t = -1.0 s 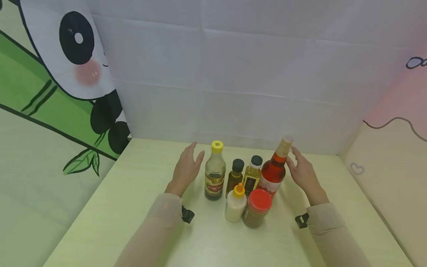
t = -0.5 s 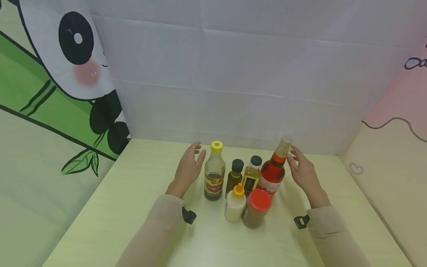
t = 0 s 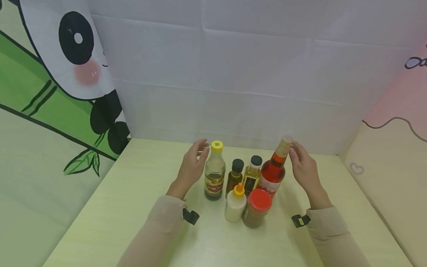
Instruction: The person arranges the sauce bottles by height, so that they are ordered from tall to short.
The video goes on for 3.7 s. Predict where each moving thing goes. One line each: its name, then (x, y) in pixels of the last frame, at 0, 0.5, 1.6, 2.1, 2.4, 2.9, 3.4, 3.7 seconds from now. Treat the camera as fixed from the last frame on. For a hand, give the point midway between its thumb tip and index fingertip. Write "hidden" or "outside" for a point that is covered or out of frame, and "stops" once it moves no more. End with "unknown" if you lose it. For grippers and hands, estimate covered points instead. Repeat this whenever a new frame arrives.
tall red sauce bottle with gold cap: (274, 170) (274, 170) (274, 169) (273, 169) (274, 168) (272, 162) (265, 156) (260, 153)
left hand: (202, 143) (207, 143) (213, 145) stops
right hand: (284, 145) (286, 141) (276, 138) (276, 137) (274, 134) (270, 126) (261, 122) (256, 119)

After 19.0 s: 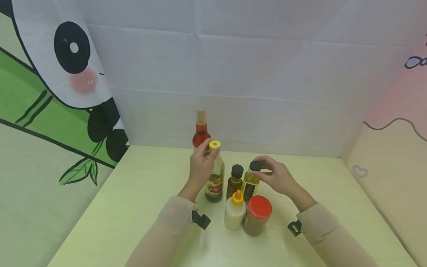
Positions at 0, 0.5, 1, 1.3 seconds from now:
clear vinegar bottle with yellow cap: (215, 174) (220, 166) (222, 160) (222, 155)
left hand: (212, 144) (218, 135) (219, 129) (218, 125)

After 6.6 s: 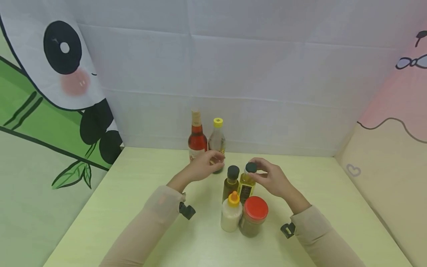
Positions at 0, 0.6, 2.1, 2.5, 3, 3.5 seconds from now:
left hand: (218, 161) (221, 170) (230, 173) stops

